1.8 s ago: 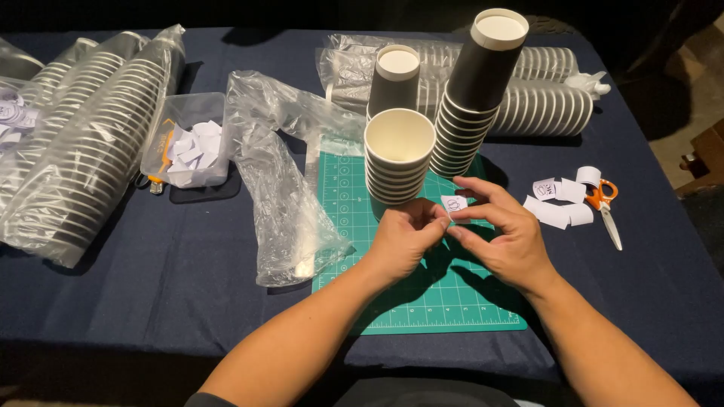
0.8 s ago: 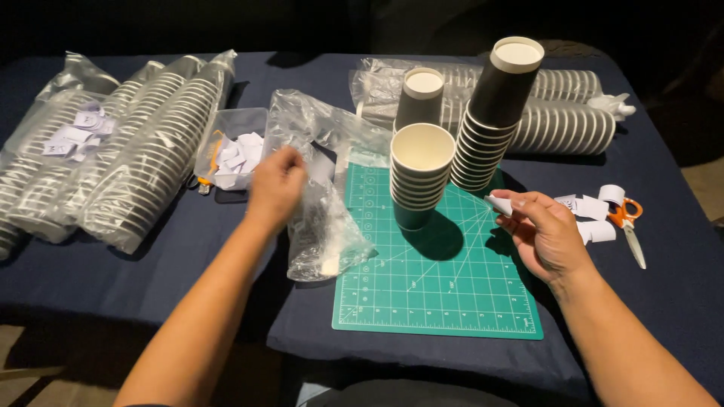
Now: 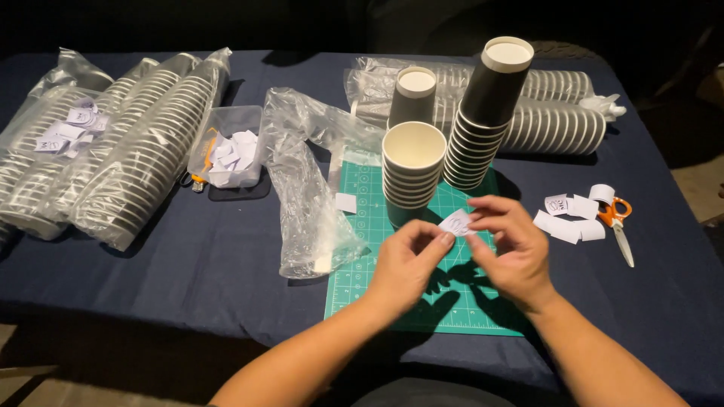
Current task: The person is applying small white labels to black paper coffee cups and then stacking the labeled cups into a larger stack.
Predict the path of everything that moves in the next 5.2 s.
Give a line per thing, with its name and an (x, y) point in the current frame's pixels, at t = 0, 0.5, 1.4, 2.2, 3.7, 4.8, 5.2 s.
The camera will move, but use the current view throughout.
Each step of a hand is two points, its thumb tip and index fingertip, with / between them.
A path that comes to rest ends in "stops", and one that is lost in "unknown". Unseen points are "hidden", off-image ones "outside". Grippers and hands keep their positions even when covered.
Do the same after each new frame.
stack of black paper cups: (412, 173) (412, 173) (441, 165) (451, 177) (450, 177) (458, 182) (459, 182)
black paper cup: (407, 213) (407, 213) (442, 209) (439, 228) (444, 218) (452, 223) (452, 225)
white logo label: (456, 223) (446, 235) (504, 195) (500, 201) (462, 223) (459, 228) (457, 227)
left hand: (451, 237)/(447, 238) (439, 242)/(438, 247) (432, 176)/(449, 172) (460, 220)/(436, 165) (442, 189)/(446, 198) (440, 190)/(455, 198) (440, 190)/(457, 197)
right hand: (464, 236)/(469, 226) (456, 236)/(457, 234) (511, 200)/(508, 199) (518, 221)/(504, 200) (466, 220)/(470, 222) (463, 218)/(478, 213) (456, 221)/(464, 201)

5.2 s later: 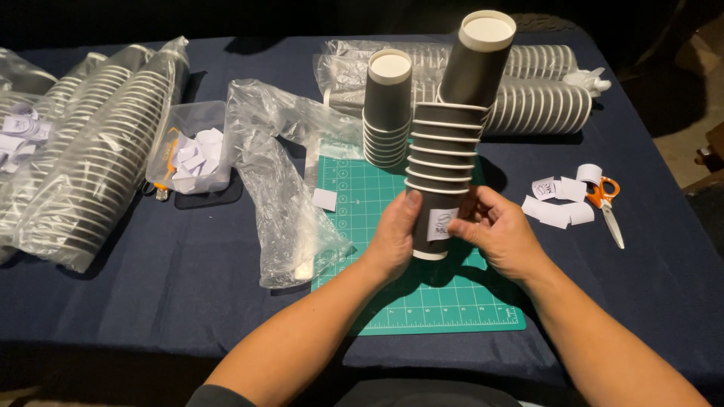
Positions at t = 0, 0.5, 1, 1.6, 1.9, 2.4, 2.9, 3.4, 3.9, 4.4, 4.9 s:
stack of black paper cups: (441, 176) (449, 179) (475, 194) (506, 208) (604, 174) (438, 275) (386, 180) (396, 175) stops
black paper cup: (436, 224) (440, 227) (454, 243) (466, 252) (455, 261) (405, 196) (382, 163) (395, 153) stops
black paper cup: hidden hidden hidden hidden (561, 206) (451, 321) (398, 218) stops
white logo label: (441, 224) (448, 228) (459, 242) (478, 258) (467, 265) (424, 194) hidden hidden hidden hidden hidden
white logo label: (544, 188) (544, 188) (544, 188) (544, 188) (544, 188) (544, 188) (527, 184) (511, 181) (464, 228) (475, 232) (479, 225)
left hand: (421, 187)/(439, 193) (435, 193)/(440, 196) (456, 206)/(465, 213) (480, 269)/(478, 244) (463, 276)/(471, 255) (425, 206)/(438, 181) (418, 193)/(360, 132) (424, 224)/(424, 221) (454, 229)/(457, 241) (457, 234)/(466, 240) (464, 238)/(468, 234)
right hand: (440, 218)/(448, 195) (431, 243)/(444, 201) (475, 199)/(476, 167) (490, 216)/(498, 164) (639, 178)/(561, 153) (413, 293)/(424, 227) (524, 183)/(507, 160) (524, 173)/(522, 167) (467, 233)/(475, 215) (463, 246)/(464, 233) (464, 244)/(466, 234)

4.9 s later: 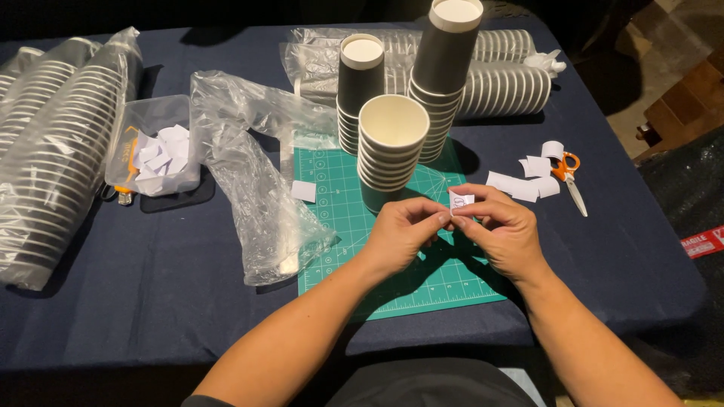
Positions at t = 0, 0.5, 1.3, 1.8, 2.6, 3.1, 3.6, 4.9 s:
white logo label: (462, 202) (461, 203) (459, 203) (460, 202) (446, 205) (481, 193) (476, 186) (472, 195)
white label backing paper: hidden hidden hidden hidden hidden (452, 209) (305, 186) (306, 181)
left hand: (448, 216)/(451, 212) (446, 216)/(449, 213) (446, 217)/(449, 214) (444, 215)/(451, 212) (444, 219)/(445, 217) (435, 220)/(435, 222) (285, 183)/(280, 187) (403, 197)/(337, 140)
right hand: (448, 222)/(450, 212) (450, 221)/(450, 212) (449, 221)/(448, 214) (452, 218)/(449, 211) (444, 226)/(447, 212) (500, 188)/(493, 190) (492, 188)/(487, 191) (480, 195)/(480, 193)

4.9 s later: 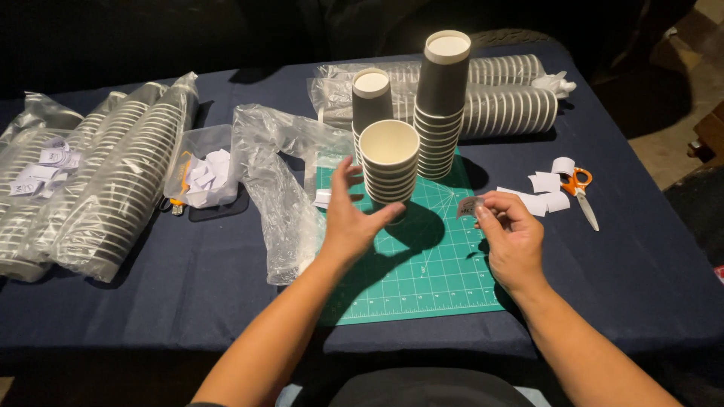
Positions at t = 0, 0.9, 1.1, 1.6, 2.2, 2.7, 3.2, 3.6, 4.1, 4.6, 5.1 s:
stack of black paper cups: (389, 170) (409, 172) (415, 174) (408, 176) (416, 179) (420, 179) (423, 180) (447, 194) (465, 183) (467, 188) (534, 203)
black paper cup: (389, 146) (400, 115) (409, 119) (402, 120) (414, 122) (422, 121) (423, 121) (461, 137) (482, 130) (484, 138) (556, 129)
black paper cup: (389, 210) (413, 212) (418, 214) (409, 215) (411, 222) (412, 222) (415, 223) (422, 236) (432, 220) (431, 225) (396, 187)
white logo label: (468, 206) (484, 204) (449, 224) (436, 217) (434, 224) (428, 223) (428, 225) (436, 239) (439, 227) (442, 232) (409, 190)
left hand: (405, 208)/(348, 158) (406, 183)/(420, 179) (407, 183)/(418, 183) (408, 182)/(414, 190) (408, 183)/(423, 192) (414, 189)/(422, 190) (412, 185)/(425, 192) (434, 199)/(444, 208) (452, 250)/(439, 183) (454, 246)/(440, 192) (415, 184)/(407, 172)
right hand: (480, 207)/(481, 206) (488, 203)/(489, 202) (452, 219)/(457, 220) (439, 212)/(444, 218) (436, 209)/(455, 195) (407, 238)/(427, 198) (434, 206)/(439, 207) (436, 188)/(448, 163) (442, 178)/(476, 140) (450, 186)/(478, 154) (557, 217)/(528, 193)

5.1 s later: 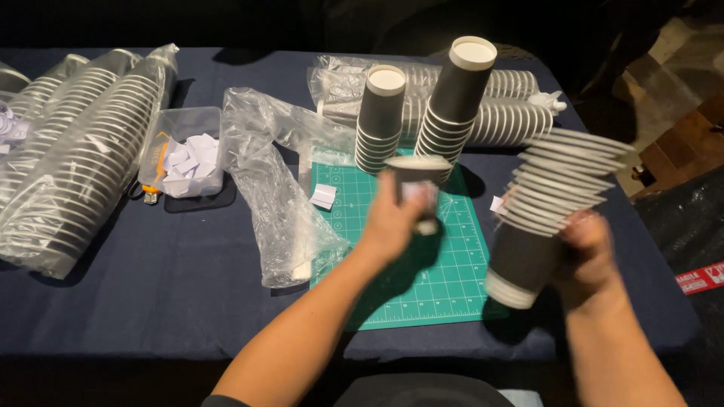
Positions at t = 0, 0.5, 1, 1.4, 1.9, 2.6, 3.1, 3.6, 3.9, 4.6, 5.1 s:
stack of black paper cups: (549, 217) (426, 225) (399, 176) (412, 176) stops
black paper cup: (417, 192) (422, 167) (404, 163) (421, 152) stops
white logo label: (527, 216) (527, 216) (517, 223) (510, 228) (502, 234) (485, 247) (475, 239) (477, 241) (484, 234) stops
white logo label: (502, 206) (502, 206) (502, 206) (488, 199) (493, 201) (502, 201) stops
left hand: (428, 189)/(415, 176) (413, 207)/(386, 155) (429, 197)/(364, 135) (422, 193)/(357, 136) (416, 228)/(387, 191) (466, 246)/(463, 244) (461, 243)/(458, 247) (463, 242)/(462, 249) (464, 248)/(468, 243) stops
right hand: (567, 232)/(539, 207) (416, 263)/(438, 190) (490, 221)/(485, 192) (496, 213)/(496, 203) (505, 199)/(509, 202) (488, 234)/(487, 224) (481, 251)/(476, 244) (467, 256)/(469, 247) stops

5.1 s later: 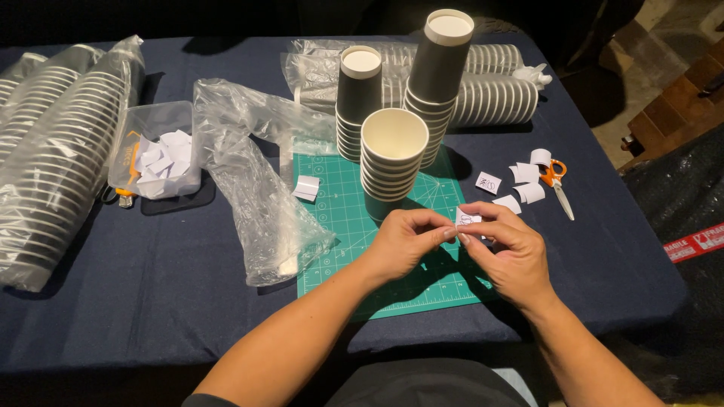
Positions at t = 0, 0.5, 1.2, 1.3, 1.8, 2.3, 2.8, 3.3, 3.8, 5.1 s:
white logo label: (468, 219) (468, 220) (467, 220) (468, 220) (468, 219) (463, 221) (453, 228) (479, 222) (481, 216) (454, 235)
white label backing paper: hidden hidden hidden hidden hidden hidden hidden (458, 235) (308, 188) (296, 186)
left hand: (454, 232)/(457, 227) (455, 234)/(458, 228) (450, 237)/(454, 234) (449, 237)/(454, 233) (451, 234)/(457, 230) (449, 234)/(452, 230) (449, 234)/(451, 233) (445, 244)/(441, 243) (295, 183)/(284, 180) (385, 209)/(353, 189)
right hand: (458, 237)/(457, 229) (459, 236)/(456, 228) (459, 235)/(454, 229) (458, 235)/(454, 229) (460, 235)/(457, 228) (454, 237)/(454, 228) (451, 238)/(455, 232) (497, 221)/(490, 219) (497, 219)/(493, 219) (466, 234)/(463, 235)

